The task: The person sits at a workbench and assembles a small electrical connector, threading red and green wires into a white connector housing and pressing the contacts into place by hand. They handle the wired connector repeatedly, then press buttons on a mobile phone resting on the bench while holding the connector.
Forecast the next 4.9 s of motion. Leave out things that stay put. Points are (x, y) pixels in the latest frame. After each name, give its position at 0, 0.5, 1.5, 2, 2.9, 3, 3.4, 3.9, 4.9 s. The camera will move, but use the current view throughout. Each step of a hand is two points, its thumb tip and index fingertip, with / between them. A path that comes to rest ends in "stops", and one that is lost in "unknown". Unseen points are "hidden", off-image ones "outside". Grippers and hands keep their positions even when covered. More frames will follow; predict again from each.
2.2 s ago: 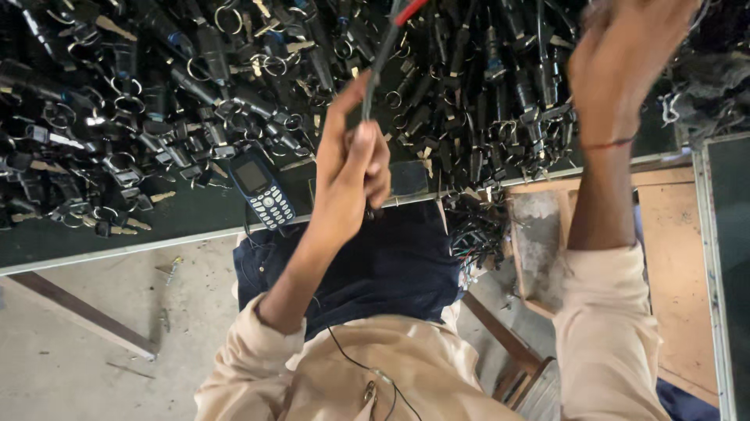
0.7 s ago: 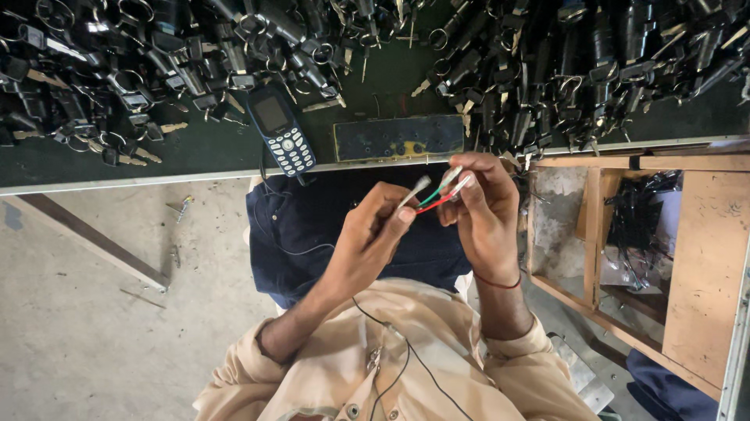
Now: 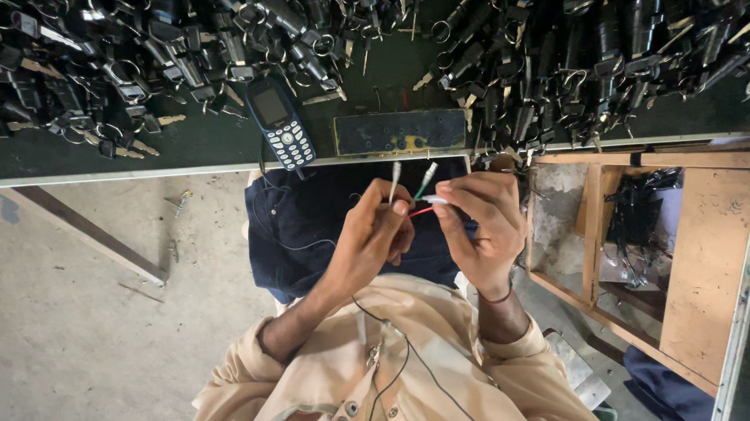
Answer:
black ignition switch with wires and white connector: (417, 201) (422, 204) (410, 204) (402, 199) (416, 223) (415, 222) (420, 207) (400, 192) (405, 201)
left hand: (403, 202)/(406, 206) (402, 206)/(407, 210) (412, 215)/(422, 225) (394, 205)/(411, 217) (415, 210)/(418, 219) (411, 205)/(418, 215) (411, 198)/(414, 203) (403, 193)/(410, 200) (407, 172)/(411, 178)
right hand: (439, 207)/(452, 193) (454, 192)/(446, 163) (433, 188)/(426, 170) (454, 193)/(429, 166) (421, 190)/(415, 177) (422, 191)/(419, 179) (440, 180)/(435, 177) (456, 177)/(447, 187) (449, 183)/(434, 190)

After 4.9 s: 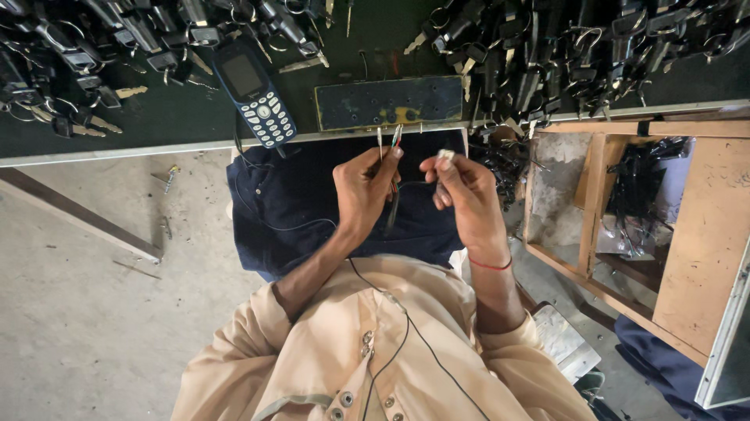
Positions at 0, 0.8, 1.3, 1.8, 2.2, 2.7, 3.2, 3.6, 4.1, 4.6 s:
black ignition switch with wires and white connector: (395, 181) (393, 177) (394, 184) (394, 183) (396, 185) (388, 181) (394, 186) (390, 185) (386, 192) (439, 214)
left hand: (398, 149)/(402, 155) (393, 142)/(392, 140) (387, 147)/(384, 153) (390, 146)/(387, 157) (389, 150)/(385, 161) (374, 136)/(376, 159) (383, 146)/(379, 172) (382, 125)/(399, 153) (376, 121)/(408, 145) (399, 206)/(401, 194)
right hand: (443, 161)/(427, 168) (395, 139)/(391, 146) (399, 136)/(392, 137) (399, 137)/(392, 140) (399, 136)/(391, 140) (401, 135)/(393, 138) (400, 134)/(393, 138) (397, 150)/(388, 158) (364, 198)/(364, 186) (449, 221)/(448, 210)

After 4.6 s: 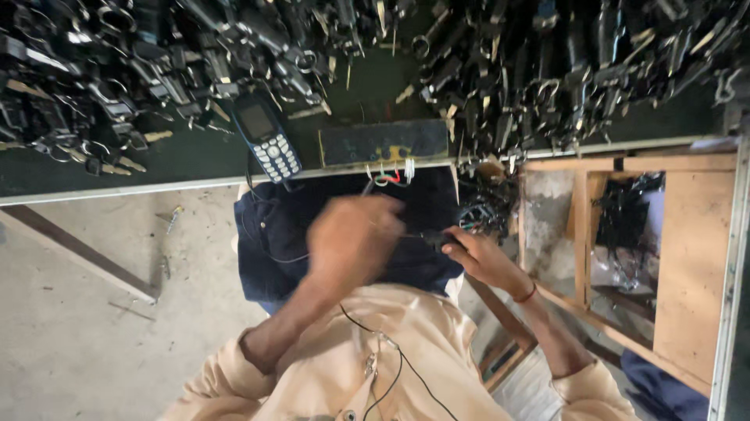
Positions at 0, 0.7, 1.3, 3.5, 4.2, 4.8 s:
black ignition switch with wires and white connector: (431, 239) (456, 238) (436, 212) hidden hidden hidden
black ignition switch with wires and white connector: hidden hidden hidden hidden (409, 201) (394, 209)
left hand: (394, 230)/(396, 218) (460, 254)/(449, 232) (444, 228)/(440, 197) (386, 233)/(399, 208) (398, 199)/(410, 221) (398, 202)/(409, 205)
right hand: (442, 247)/(441, 237) (504, 250)/(491, 232) (469, 194)/(477, 189) outside (443, 191)/(418, 171) (450, 178)/(435, 173)

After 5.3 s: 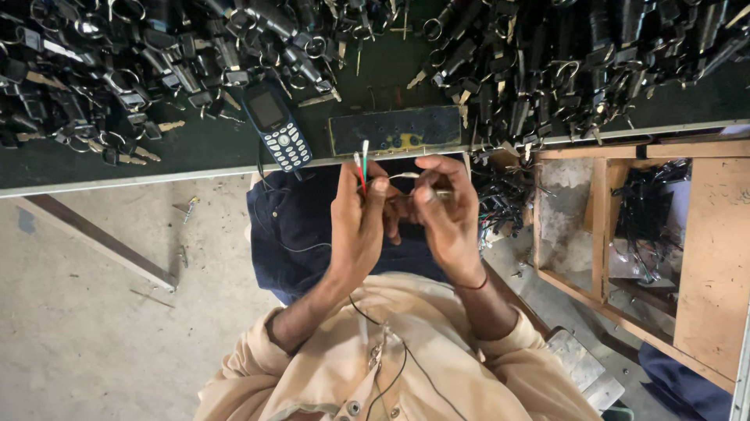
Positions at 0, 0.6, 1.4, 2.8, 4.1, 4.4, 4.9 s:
black ignition switch with wires and white connector: (382, 187) (402, 197) (404, 206) (406, 199) (407, 196) (409, 187) (415, 190)
left hand: (382, 179)/(385, 179) (410, 200)/(414, 207) (411, 203)/(414, 215) (404, 200)/(407, 196) (400, 190)/(409, 186) (397, 192)/(401, 183) (409, 203)/(414, 198)
right hand: (425, 188)/(420, 168) (437, 187)/(428, 195) (425, 198)/(425, 206) (417, 195)/(411, 180) (428, 190)/(435, 168) (415, 188)/(429, 175) (416, 187)/(428, 171)

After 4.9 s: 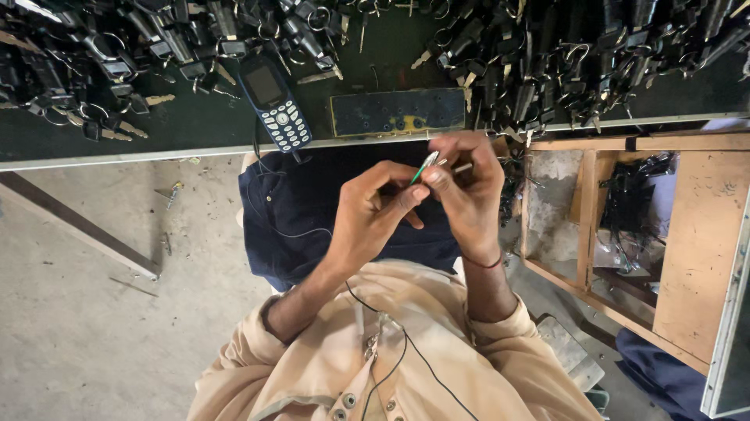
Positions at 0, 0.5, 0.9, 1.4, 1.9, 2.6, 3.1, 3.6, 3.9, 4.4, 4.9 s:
black ignition switch with wires and white connector: (424, 172) (405, 164) (400, 174) (409, 176) (408, 178) (405, 180) (409, 185) (405, 185) (404, 186) (405, 187) (399, 194)
left hand: (419, 185)/(423, 180) (400, 167)/(402, 167) (405, 159)/(394, 164) (414, 146)/(403, 148) (413, 142)/(405, 146) (405, 137)/(401, 143) (399, 143)/(392, 157) (388, 145)/(382, 153) (385, 150)/(382, 159) (386, 151)/(384, 159) (390, 140)/(389, 149)
right hand: (426, 168)/(438, 152) (439, 164)/(435, 147) (448, 161)/(435, 161) (452, 151)/(438, 152) (426, 146)/(418, 163) (416, 136)/(404, 145) (410, 136)/(402, 141) (410, 136)/(402, 144) (409, 136)/(402, 144) (407, 138)/(400, 144) (368, 210)/(346, 190)

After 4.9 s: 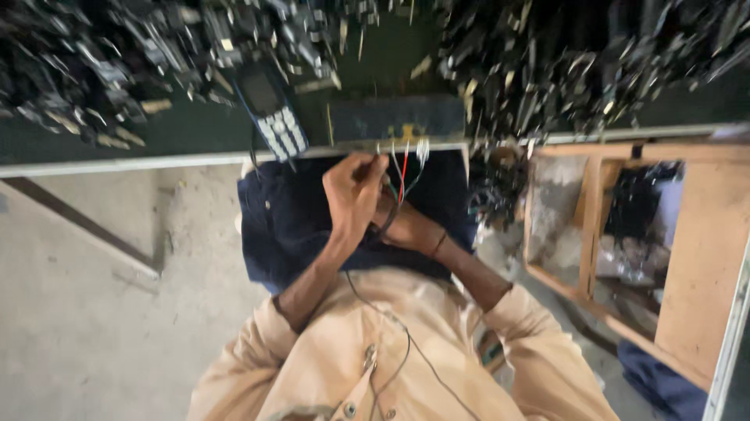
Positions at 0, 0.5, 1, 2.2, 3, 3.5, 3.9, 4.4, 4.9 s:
black ignition switch with wires and white connector: (396, 205) (450, 233) (457, 238) (442, 221) (437, 213) (443, 224) (441, 238) (446, 299) (224, 33)
black-headed keys on a ring: hidden hidden (486, 230) (523, 216) (486, 214) (483, 226) (485, 245) (491, 294) hidden
left hand: (388, 150)/(386, 159) (424, 242)/(432, 215) (452, 252)/(437, 233) (452, 242)/(445, 209) (439, 234)/(436, 209) (440, 239)/(437, 219) (446, 256)/(441, 233) (460, 325)/(465, 304) (262, 84)/outside
right hand: (364, 220)/(343, 200) (443, 241)/(437, 210) (477, 248)/(489, 242) (505, 212)/(516, 192) (474, 208)/(462, 187) (468, 221)/(472, 226) (473, 241)/(476, 244) (508, 290)/(497, 274) (605, 198)/(589, 185)

